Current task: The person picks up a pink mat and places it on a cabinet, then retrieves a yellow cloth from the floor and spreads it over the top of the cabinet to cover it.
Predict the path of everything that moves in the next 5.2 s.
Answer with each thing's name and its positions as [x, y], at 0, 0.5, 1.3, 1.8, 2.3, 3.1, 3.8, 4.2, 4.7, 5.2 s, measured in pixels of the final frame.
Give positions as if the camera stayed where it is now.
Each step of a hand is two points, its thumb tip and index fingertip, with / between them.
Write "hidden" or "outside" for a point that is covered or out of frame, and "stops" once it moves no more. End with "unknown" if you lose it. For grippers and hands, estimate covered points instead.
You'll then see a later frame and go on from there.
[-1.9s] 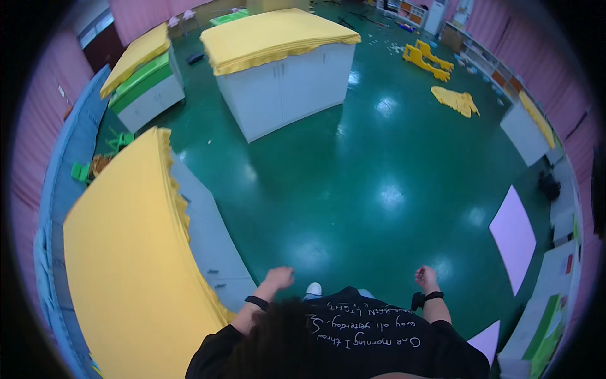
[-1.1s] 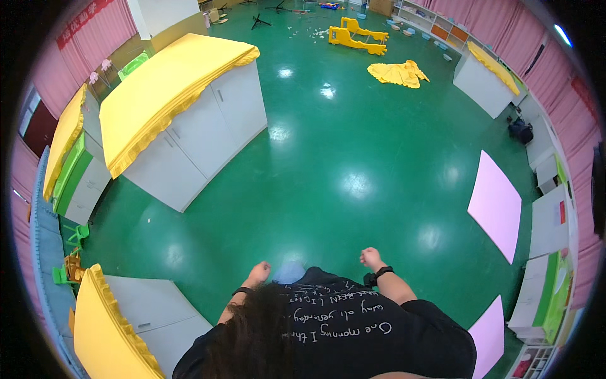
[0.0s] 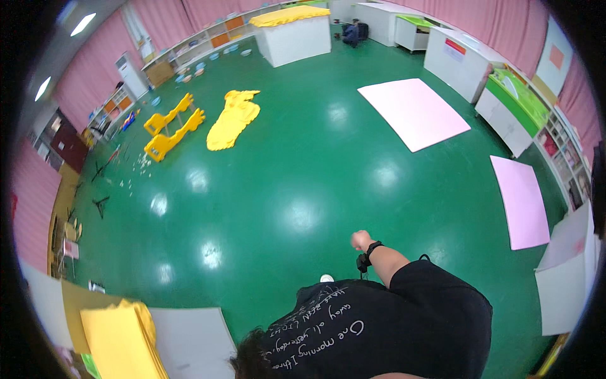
left hand: [289, 311]/[290, 311] [271, 241]/[271, 243] [305, 153]/[303, 156] [330, 129]/[328, 132] [362, 106]/[359, 108] [443, 122]/[442, 123] [500, 151]/[497, 151] [520, 168]/[518, 169] [528, 195]/[526, 195] [548, 210]/[546, 210]
right hand: [352, 235]/[352, 238] [375, 213]/[372, 214] [408, 173]/[407, 175] [419, 148]/[418, 150] [435, 143]/[434, 145] [483, 171]/[481, 172] [524, 213]/[522, 213] [546, 230]/[544, 230] [560, 258]/[559, 258] [572, 264]/[571, 263]

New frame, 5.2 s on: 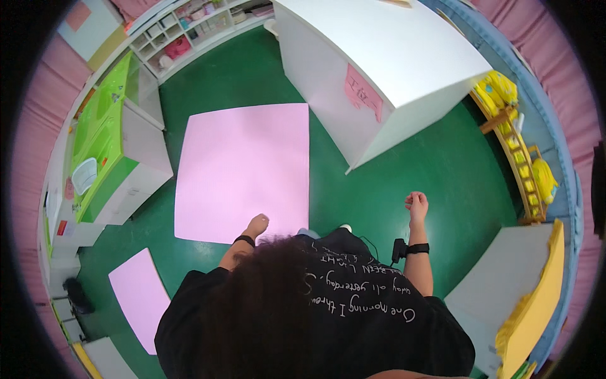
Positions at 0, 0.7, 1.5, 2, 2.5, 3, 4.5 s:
cream square plastic basin: [398, 3] [398, 3] [398, 3] [398, 3] [398, 3] [398, 3] outside
left hand: [267, 220]/[268, 220] [267, 191]/[269, 193] [252, 78]/[254, 80] [237, 61]/[239, 63] [228, 47]/[230, 49] [216, 43]/[216, 45] outside
right hand: [414, 192]/[411, 193] [363, 74]/[362, 76] [317, 16]/[317, 17] outside/[295, 1] outside [380, 12]/[381, 16] outside

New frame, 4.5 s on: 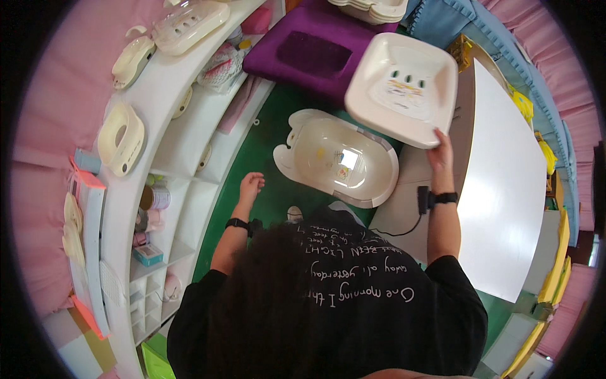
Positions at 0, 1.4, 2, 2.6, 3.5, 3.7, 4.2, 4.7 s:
pink foam mat: [387, 334] [387, 334] [387, 334] [387, 334] [387, 334] [387, 334] [378, 339] [401, 373]
cream square plastic basin: [402, 90] [338, 45] stops
left hand: [257, 179]/[262, 176] [245, 172]/[247, 174] [324, 183]/[321, 183] [360, 276]/[357, 276] [374, 280]/[373, 278] [372, 272]/[370, 269] [389, 288]/[386, 287] [417, 349]/[419, 346]
right hand: [437, 129]/[435, 123] [378, 114]/[373, 112] [336, 336]/[339, 332] [309, 362]/[312, 357] [312, 332]/[310, 329] [306, 320]/[300, 316] [308, 326]/[308, 323] [309, 334]/[311, 333]

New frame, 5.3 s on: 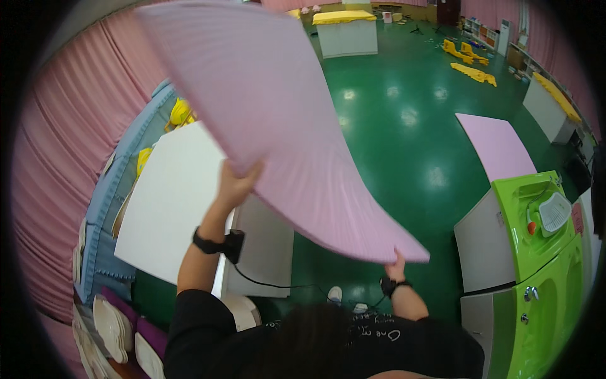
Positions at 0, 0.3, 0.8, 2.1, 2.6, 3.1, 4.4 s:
pink foam mat: [275, 128] [169, 178] [190, 218] [185, 178] [188, 169] [196, 155] [227, 116]
left hand: [257, 166]/[255, 157] [132, 255]/[121, 245] [185, 302]/[180, 301] [190, 307]/[188, 320] [199, 297]/[200, 310] [206, 294]/[212, 307] [254, 133]/[250, 135]
right hand: [394, 249]/[388, 244] [358, 195]/[354, 190] [328, 188]/[327, 183] [269, 131]/[280, 125] [265, 126]/[276, 112] [260, 126]/[271, 112] [375, 145]/[377, 148]

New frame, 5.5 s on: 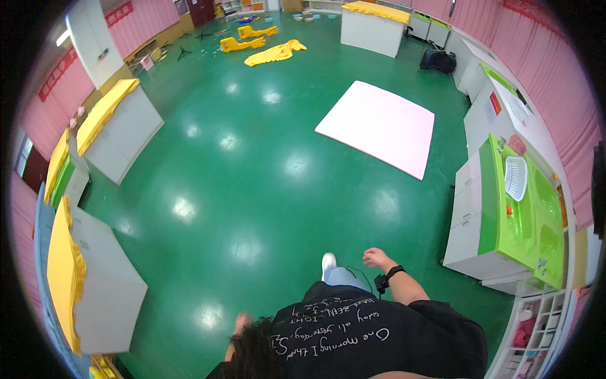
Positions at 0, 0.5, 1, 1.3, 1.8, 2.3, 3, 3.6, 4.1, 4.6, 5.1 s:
left hand: [253, 309]/[252, 309] [279, 199]/[279, 199] [241, 208]/[240, 212] [260, 136]/[260, 140] [262, 105]/[263, 108] [260, 93]/[260, 95] [267, 66]/[267, 68] [259, 50]/[259, 52] [270, 42]/[271, 44] [275, 41]/[275, 42] [267, 45]/[267, 46]
right hand: [369, 253]/[368, 253] [371, 189]/[370, 190] [354, 150]/[355, 153] [331, 117]/[332, 120] [336, 88]/[336, 91] [319, 69]/[319, 71] [324, 51]/[324, 53] [307, 37]/[307, 39] [305, 35]/[306, 36] [295, 40]/[295, 41] [293, 53]/[293, 54]

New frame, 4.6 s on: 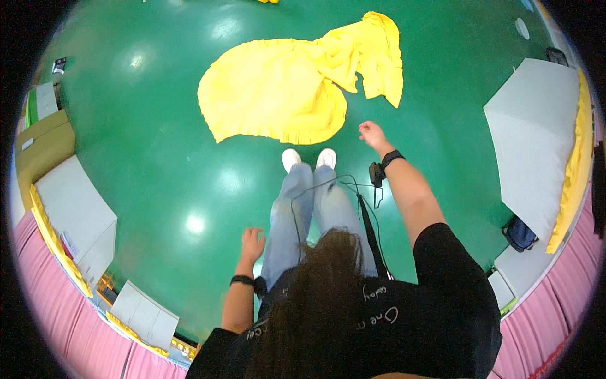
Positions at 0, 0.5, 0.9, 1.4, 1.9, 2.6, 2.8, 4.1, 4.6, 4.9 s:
yellow ruffled cloth: [294, 83] [294, 83] [322, 87] [342, 116] [333, 303] [262, 366] outside outside outside outside
left hand: [261, 236]/[261, 230] [235, 197]/[236, 194] [238, 190]/[239, 187] [268, 171]/[268, 167] [329, 286]/[360, 301] [307, 342]/[307, 344] [316, 377]/[315, 377] outside outside outside
right hand: [361, 127]/[361, 127] [342, 98]/[344, 98] [350, 122]/[351, 123] [394, 188]/[392, 189] [338, 362]/[337, 354] outside outside outside outside outside

